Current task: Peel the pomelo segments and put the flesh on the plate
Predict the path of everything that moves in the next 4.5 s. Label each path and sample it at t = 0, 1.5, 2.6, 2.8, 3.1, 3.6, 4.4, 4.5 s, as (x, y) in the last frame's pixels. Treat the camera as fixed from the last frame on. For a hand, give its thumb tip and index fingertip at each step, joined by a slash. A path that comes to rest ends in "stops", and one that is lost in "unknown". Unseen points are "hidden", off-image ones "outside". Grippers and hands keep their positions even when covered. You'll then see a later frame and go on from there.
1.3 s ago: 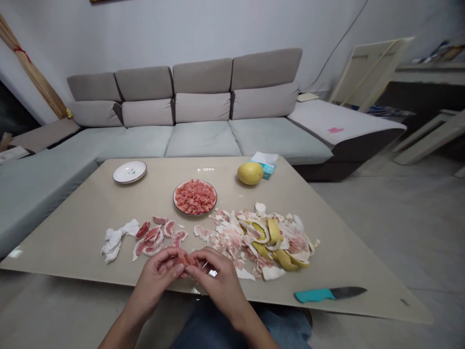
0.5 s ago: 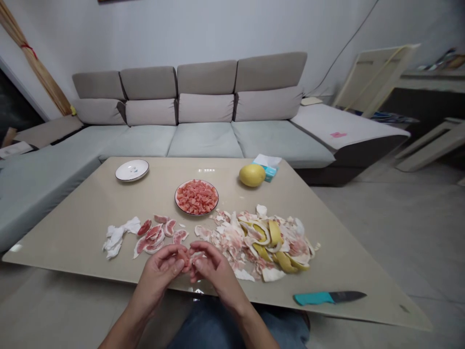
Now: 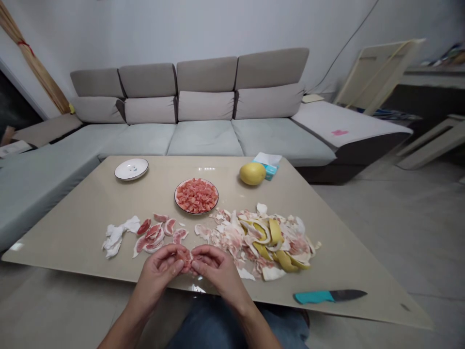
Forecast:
pink pomelo segment: (185, 259) (190, 258) (187, 252) (204, 249) (210, 245) (201, 244) (208, 259) (208, 259)
left hand: (184, 261)/(185, 251) (186, 261)/(195, 258) (191, 249)/(191, 249) (201, 247)/(204, 249) (208, 238)/(207, 252) (205, 243)/(202, 242) (208, 249)/(204, 250) (209, 251)/(206, 251)
right hand: (191, 264)/(192, 255) (197, 263)/(191, 259) (202, 255)/(203, 246) (207, 252)/(209, 243) (213, 249)/(215, 238) (213, 252)/(213, 239) (214, 254)/(211, 257) (216, 255)/(212, 259)

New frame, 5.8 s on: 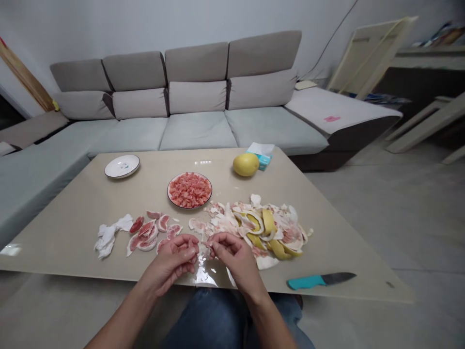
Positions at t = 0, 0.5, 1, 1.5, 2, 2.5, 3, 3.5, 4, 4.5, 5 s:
pink pomelo segment: (193, 251) (200, 257) (198, 260) (184, 252) (184, 197) (179, 186) (180, 182) (185, 211) (180, 208) (187, 175) (188, 174)
left hand: (198, 248)/(198, 243) (209, 254)/(206, 257) (200, 256)/(197, 262) (188, 242)/(189, 246) (190, 195)/(190, 197) (186, 183)/(186, 181) (186, 179)/(185, 178) (191, 209)/(194, 204) (186, 209)/(184, 204) (189, 174)/(187, 173) (185, 170)/(187, 169)
right hand: (210, 241)/(211, 247) (207, 253)/(208, 256) (197, 258)/(202, 262) (219, 241)/(211, 229) (217, 235)/(212, 235) (213, 233)/(213, 240) (212, 235)/(210, 241) (204, 226)/(202, 221) (185, 210)/(183, 208) (185, 175)/(184, 178) (195, 172)/(196, 170)

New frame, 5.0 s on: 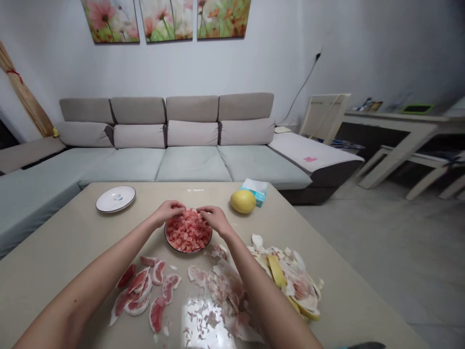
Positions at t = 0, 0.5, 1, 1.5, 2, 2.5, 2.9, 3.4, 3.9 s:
pink pomelo segment: (188, 212) (182, 217) (186, 220) (188, 218) (207, 274) (202, 303) (216, 308) (220, 311) (216, 316)
left hand: (186, 208)/(188, 207) (187, 217)/(187, 213) (189, 220)/(189, 214) (189, 216)/(188, 211) (216, 276)/(213, 278) (195, 277)/(207, 279) (211, 292)/(218, 292) (220, 301)/(223, 299) (219, 324)/(217, 304)
right hand: (196, 211)/(197, 208) (222, 254)/(214, 252) (200, 236)/(191, 223) (203, 230)/(194, 221) (245, 273)/(236, 273) (212, 311)/(210, 289) (227, 308)/(220, 297) (228, 321)/(219, 299) (224, 313)/(219, 311)

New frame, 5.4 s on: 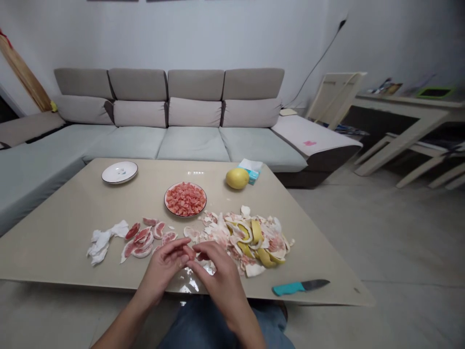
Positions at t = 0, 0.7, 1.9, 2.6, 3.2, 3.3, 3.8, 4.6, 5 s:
pink pomelo segment: (189, 253) (186, 263) (185, 260) (182, 262) (185, 266) (185, 267) (186, 260) (197, 259) (199, 236)
left hand: (189, 255)/(190, 243) (186, 262)/(186, 258) (183, 255)/(184, 251) (182, 261)/(181, 258) (188, 270)/(186, 264) (188, 269)/(186, 264) (184, 260)/(181, 254) (180, 248)/(180, 245) (178, 185)/(178, 182)
right hand: (190, 262)/(190, 250) (190, 265)/(186, 262) (194, 256)/(193, 254) (185, 263)/(185, 258) (185, 262)/(187, 266) (186, 261)/(188, 266) (188, 258)/(190, 258) (201, 256)/(198, 255) (202, 234)/(200, 233)

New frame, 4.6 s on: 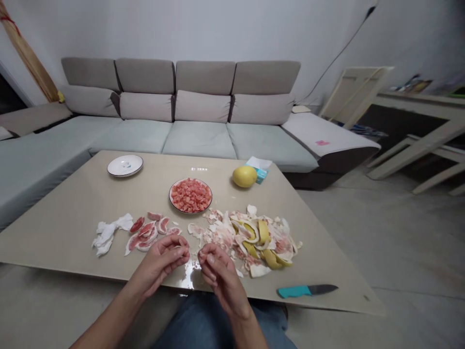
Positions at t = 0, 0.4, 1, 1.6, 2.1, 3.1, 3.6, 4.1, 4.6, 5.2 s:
pink pomelo segment: (203, 258) (205, 234) (205, 235) (206, 247) (205, 251) (207, 262) (211, 257) (196, 245) (184, 184) (194, 227)
left hand: (185, 245)/(185, 242) (184, 181)/(183, 178) (199, 235)/(206, 232) (198, 250)/(206, 250) (195, 248)/(201, 252) (194, 247)/(201, 250) (194, 245)/(202, 248) (197, 234)/(204, 240) (190, 173)/(193, 175) (199, 224)/(199, 226)
right hand: (208, 255)/(204, 254) (208, 232)/(206, 232) (210, 233)/(205, 236) (210, 245)/(203, 244) (210, 248)/(203, 246) (205, 259)/(202, 264) (218, 256)/(212, 256) (196, 252)/(198, 251) (207, 234)/(205, 237) (212, 237)/(212, 226)

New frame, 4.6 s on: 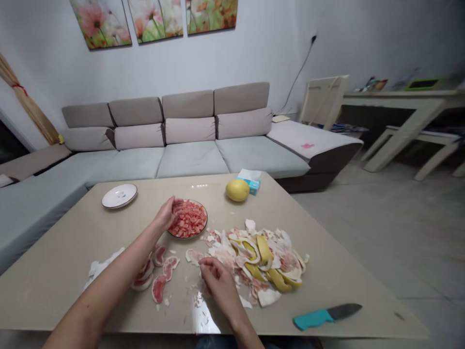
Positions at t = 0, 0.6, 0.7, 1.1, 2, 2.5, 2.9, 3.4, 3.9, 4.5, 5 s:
pink pomelo segment: (175, 208) (186, 255) (188, 264) (185, 280) (172, 291) (170, 298) (171, 294) (175, 295) (175, 297) (182, 296) (180, 299)
left hand: (180, 197)/(183, 198) (191, 251)/(192, 254) (193, 267)/(195, 262) (186, 275)/(186, 272) (174, 291)/(173, 278) (169, 294)/(174, 283) (170, 286)/(174, 280) (173, 285)/(177, 282) (181, 304)/(179, 288) (184, 294)/(182, 285) (184, 293)/(184, 291)
right hand: (200, 263)/(200, 266) (206, 264)/(206, 252) (204, 269)/(203, 250) (191, 288)/(194, 255) (182, 294)/(175, 296) (186, 299)/(181, 305) (194, 290)/(185, 288) (183, 298)/(175, 288) (186, 301)/(180, 309) (190, 297)/(186, 306) (186, 299)/(182, 309)

